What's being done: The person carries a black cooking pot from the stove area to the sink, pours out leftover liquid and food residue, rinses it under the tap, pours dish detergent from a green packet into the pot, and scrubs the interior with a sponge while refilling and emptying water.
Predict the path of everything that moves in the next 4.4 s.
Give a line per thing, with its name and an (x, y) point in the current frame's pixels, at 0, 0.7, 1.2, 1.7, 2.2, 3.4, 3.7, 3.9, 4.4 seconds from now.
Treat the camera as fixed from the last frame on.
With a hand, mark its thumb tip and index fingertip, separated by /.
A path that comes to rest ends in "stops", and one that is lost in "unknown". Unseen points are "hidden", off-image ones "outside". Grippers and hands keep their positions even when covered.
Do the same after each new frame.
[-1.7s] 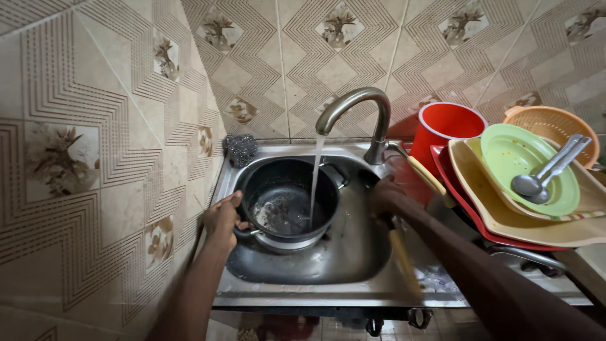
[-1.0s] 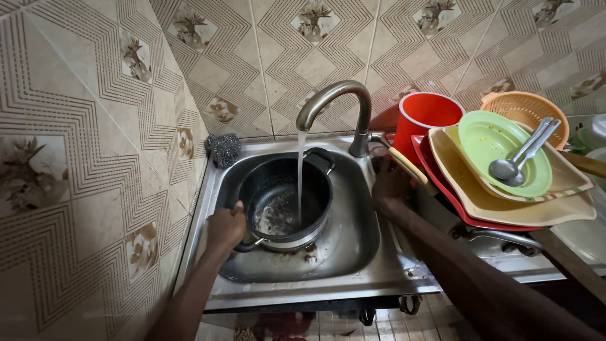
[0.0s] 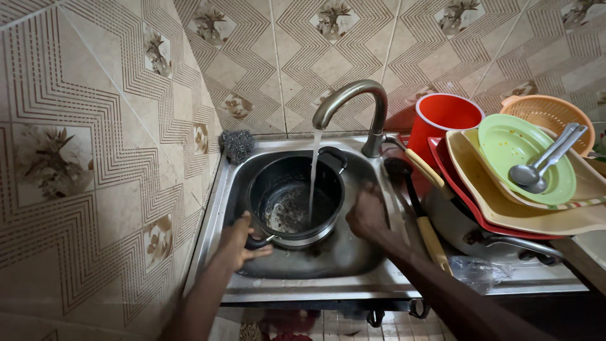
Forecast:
black cooking pot: (297, 199) (288, 186) (288, 187) (293, 184) (295, 185) (294, 185) (295, 185) (295, 184) (269, 180)
left hand: (247, 211)/(254, 228) (232, 185)/(242, 189) (231, 187)/(241, 193) (234, 180)/(240, 190) (235, 183)/(243, 189) (234, 176)/(241, 187) (235, 178)/(242, 187) (237, 175)/(245, 184) (198, 172)/(211, 182)
right hand: (358, 212)/(366, 189) (305, 256)/(303, 240) (308, 263)/(305, 249) (289, 265)/(294, 234) (295, 259)/(292, 239) (296, 260)/(297, 240) (292, 258)/(302, 238) (317, 248)/(331, 217) (354, 208)/(359, 180)

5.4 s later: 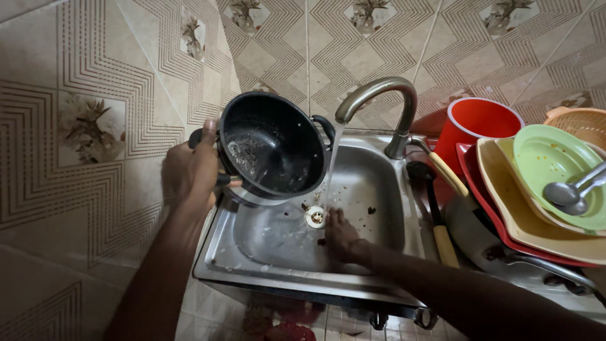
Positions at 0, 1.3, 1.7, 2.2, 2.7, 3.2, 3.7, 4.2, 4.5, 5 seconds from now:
black cooking pot: (272, 147) (262, 155) (271, 152) (265, 139) (266, 140) (265, 144) (259, 146) (262, 142) (261, 142) (267, 147)
left hand: (209, 118)/(224, 151) (234, 130)/(224, 147) (259, 145)/(247, 135) (259, 137)/(243, 121) (259, 137)/(242, 119) (260, 134)/(238, 118) (250, 134)/(229, 118) (255, 131)/(234, 114) (255, 132)/(236, 115) (262, 142)/(243, 124)
right hand: (334, 234)/(333, 213) (331, 247)/(346, 216) (286, 251)/(289, 219) (291, 232)/(322, 217) (294, 245)/(294, 231) (294, 250)/(290, 223) (286, 258)/(302, 222) (277, 260)/(274, 231) (284, 231)/(303, 197) (297, 241)/(306, 215)

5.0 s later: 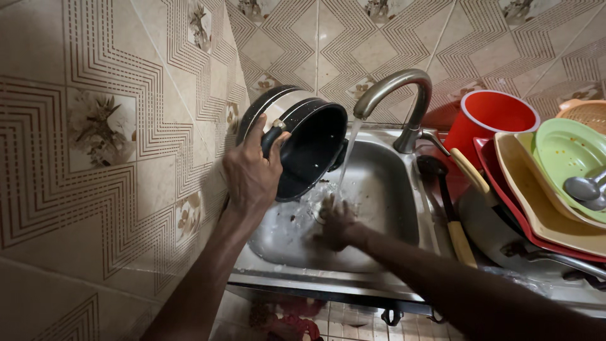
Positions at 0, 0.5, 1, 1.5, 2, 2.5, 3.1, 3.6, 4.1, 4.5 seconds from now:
black cooking pot: (296, 141) (294, 150) (305, 186) (316, 199) (317, 201) (326, 206) stops
left hand: (283, 137)/(263, 117) (278, 137)/(262, 123) (249, 161)/(253, 179) (255, 187)/(258, 201) (254, 189)/(261, 203) (275, 203)/(228, 199) (307, 224)/(299, 235) (294, 206)/(319, 222) (242, 297)/(282, 279) outside
right hand: (311, 238)/(319, 210) (312, 231)/(324, 237) (372, 183)/(367, 190) (373, 180)/(376, 173) (373, 184)/(383, 172) (378, 195)/(381, 211) (383, 223)/(401, 195) (419, 198)/(409, 195) (379, 206)/(377, 201) outside

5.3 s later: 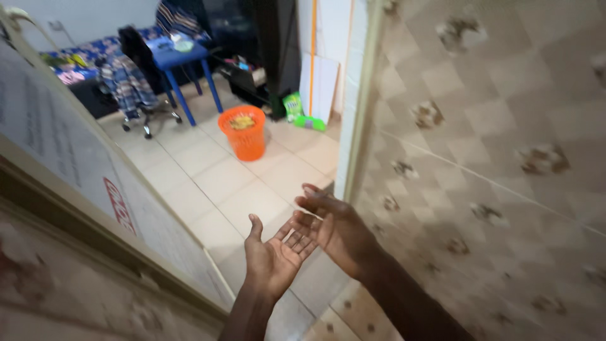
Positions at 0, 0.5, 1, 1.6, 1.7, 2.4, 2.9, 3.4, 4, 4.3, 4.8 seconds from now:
green Viva detergent packet: (293, 106) (293, 106) (293, 106) (293, 106) (293, 106) (293, 106) (315, 127) (305, 132) (366, 136) (441, 225) outside
left hand: (251, 214)/(298, 218) (204, 175)/(235, 171) (237, 139)/(265, 144) (294, 104)/(310, 113) (298, 101)/(310, 110) (312, 145)/(310, 152) (309, 129)/(304, 127) (306, 134)/(305, 135) (372, 126)/(364, 131) (453, 161)/(439, 175) outside
right hand: (315, 194)/(306, 188) (221, 144)/(217, 148) (258, 98)/(252, 105) (334, 83)/(328, 90) (339, 79)/(334, 85) (341, 97)/(338, 99) (328, 80)/(325, 87) (328, 105)/(330, 111) (421, 196)/(425, 212) (463, 308)/(459, 284) outside

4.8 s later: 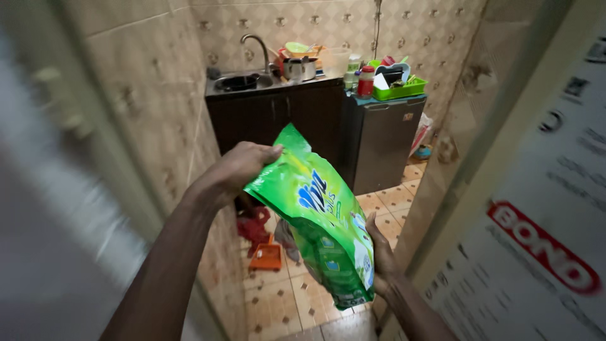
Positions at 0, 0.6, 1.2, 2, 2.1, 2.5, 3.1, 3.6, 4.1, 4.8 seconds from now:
green Viva detergent packet: (320, 214) (284, 76) (279, 30) (261, 5) (259, 6) (259, 17) (249, 19) (246, 17) (242, 15) (252, 20)
curved metal tap spout: (254, 37) (254, 37) (240, 12) (235, 3) (235, 5) hidden hidden hidden hidden hidden
left hand: (278, 145)/(284, 169) (267, 94)/(267, 101) (282, 48)/(277, 54) (243, 35)/(239, 35) (240, 35)/(237, 35) (232, 29)/(231, 28) (222, 22)/(222, 28) (216, 19)/(217, 27) (214, 22)/(214, 27) (223, 1)/outside
right hand: (372, 214)/(339, 217) (301, 127)/(282, 131) (294, 68)/(283, 71) (273, 10)/(271, 14) (272, 9)/(270, 14) (271, 13)/(269, 20) (263, 17)/(261, 23) (259, 16)/(258, 21) (253, 14)/(253, 17) (263, 22)/(260, 26)

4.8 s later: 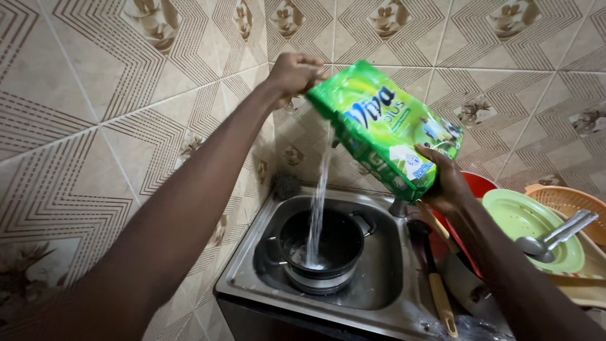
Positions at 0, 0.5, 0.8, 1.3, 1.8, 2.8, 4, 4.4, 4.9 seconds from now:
green Viva detergent packet: (386, 128) (379, 116) (381, 113) (386, 109) (386, 112) (393, 99) outside hidden hidden
left hand: (320, 74)/(319, 63) (308, 70)/(308, 86) (293, 78)/(296, 93) (284, 83)/(291, 98) (281, 91)/(288, 107) (274, 98)/(282, 114) unknown
right hand: (420, 147)/(405, 145) (419, 130)/(406, 129) (418, 129)/(409, 129) (419, 128)/(413, 126) (416, 134)/(416, 129) (424, 124)/(422, 126) outside unknown

